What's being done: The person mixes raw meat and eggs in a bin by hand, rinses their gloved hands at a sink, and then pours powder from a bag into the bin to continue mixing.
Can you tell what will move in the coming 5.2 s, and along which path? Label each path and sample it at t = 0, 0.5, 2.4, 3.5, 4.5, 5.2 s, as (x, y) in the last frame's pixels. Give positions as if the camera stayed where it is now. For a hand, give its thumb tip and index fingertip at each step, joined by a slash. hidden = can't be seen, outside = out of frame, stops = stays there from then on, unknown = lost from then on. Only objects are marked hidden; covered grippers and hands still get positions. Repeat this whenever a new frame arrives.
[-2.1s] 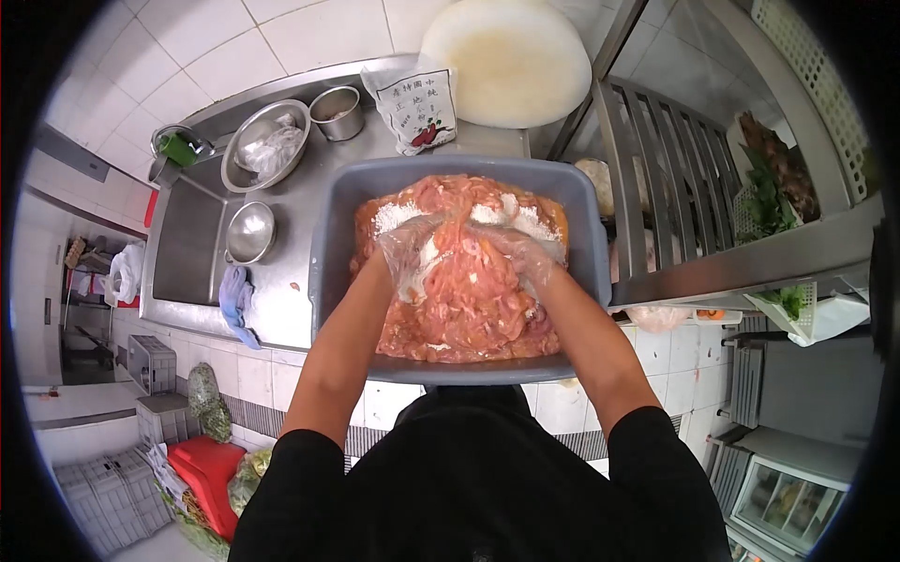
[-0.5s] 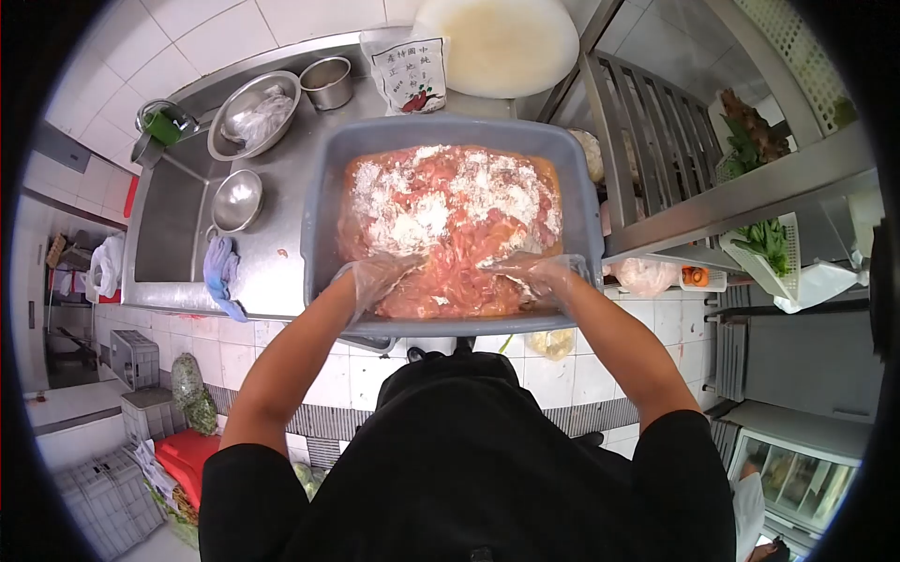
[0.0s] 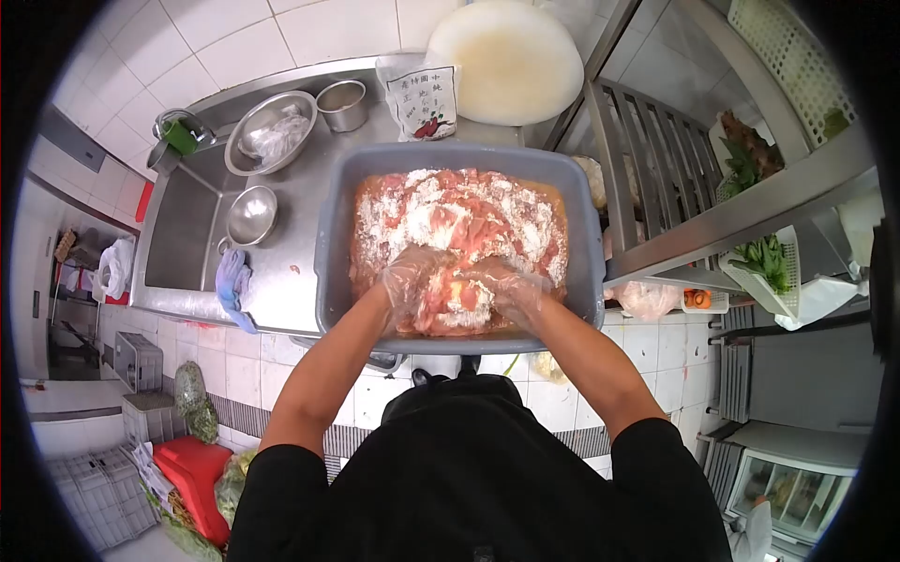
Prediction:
left hand: (455, 259)/(457, 255) (437, 197)/(436, 191) (436, 290)/(426, 265) (449, 204)/(446, 208) (480, 215)/(462, 203) (447, 254)/(436, 254)
right hand: (460, 279)/(459, 273) (474, 209)/(483, 201) (502, 284)/(493, 271) (489, 213)/(476, 213) (517, 222)/(519, 203) (495, 277)/(482, 260)

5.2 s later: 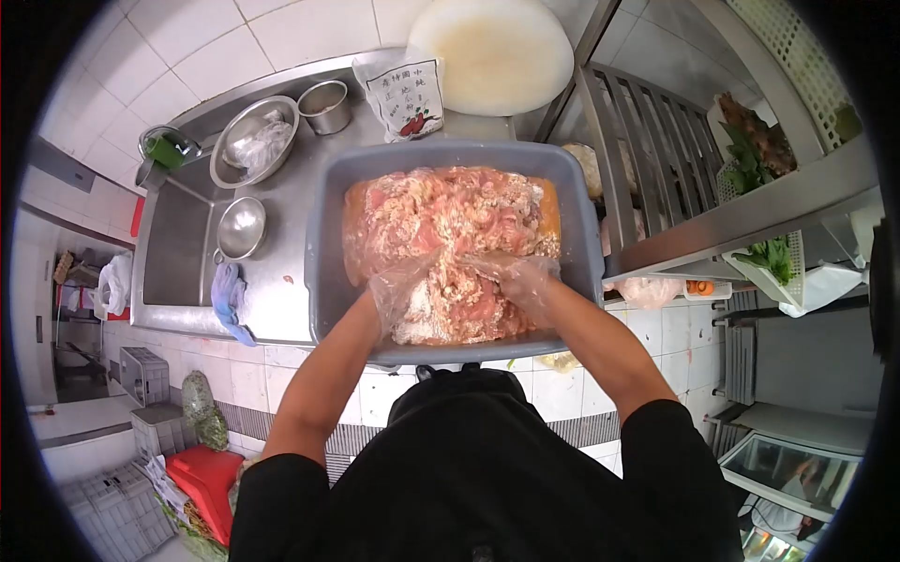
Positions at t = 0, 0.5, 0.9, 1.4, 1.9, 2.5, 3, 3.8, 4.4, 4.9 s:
raw meat mixture: (451, 253) (451, 254) (447, 256) (462, 261) (452, 259) (450, 259) (457, 270) (449, 255) (456, 266) (455, 258)
left hand: (438, 258)/(428, 257) (420, 218)/(409, 215) (420, 194)/(414, 176) (439, 212)/(430, 183) (413, 279)/(412, 280) (410, 243)/(410, 232) (500, 288)/(506, 248) (425, 246)/(435, 253) (460, 199)/(455, 181) (406, 238)/(400, 221)
right hand: (489, 281)/(475, 262) (446, 223)/(445, 218) (445, 181)/(450, 196) (547, 248)/(554, 218) (454, 304)/(457, 306) (415, 256)/(415, 248) (512, 245)/(507, 237) (433, 274)/(430, 277) (476, 209)/(484, 205) (505, 277)/(522, 247)

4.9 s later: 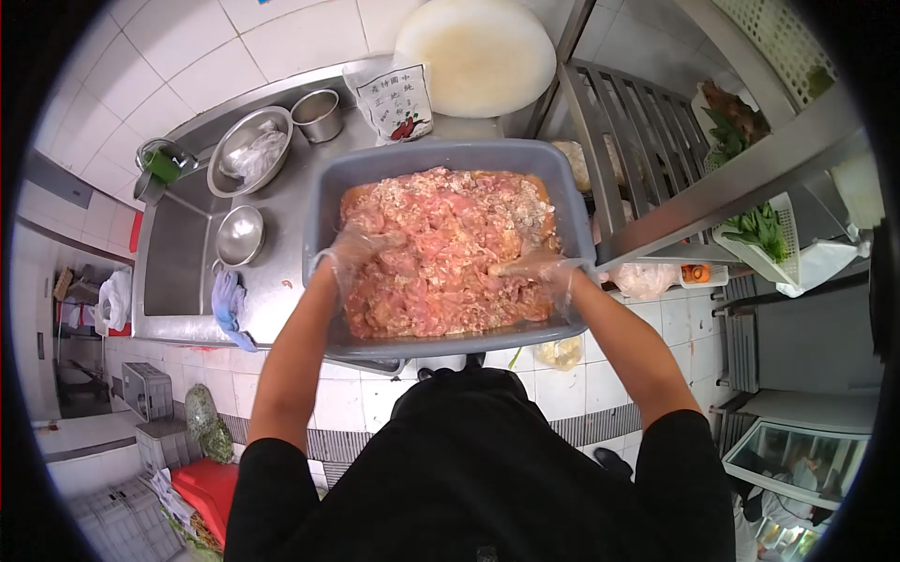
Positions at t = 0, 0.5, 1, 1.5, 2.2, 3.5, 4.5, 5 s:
raw meat mixture: (449, 253) (446, 250) (420, 240) (443, 260) (444, 247) (445, 257) (440, 247) (448, 251)
left hand: (400, 236)/(394, 221) (417, 231)/(427, 234) (351, 165)/(359, 152) (491, 219)/(493, 202) (425, 254)/(429, 256) (390, 300)/(381, 277) (427, 190)/(423, 190) (387, 197)/(386, 198)
right hand: (498, 268)/(513, 240) (473, 234)/(456, 235) (437, 229)/(430, 229) (513, 257)/(504, 243) (468, 247)/(461, 249) (529, 307)/(531, 292) (458, 208)/(445, 196) (514, 197)/(516, 192)

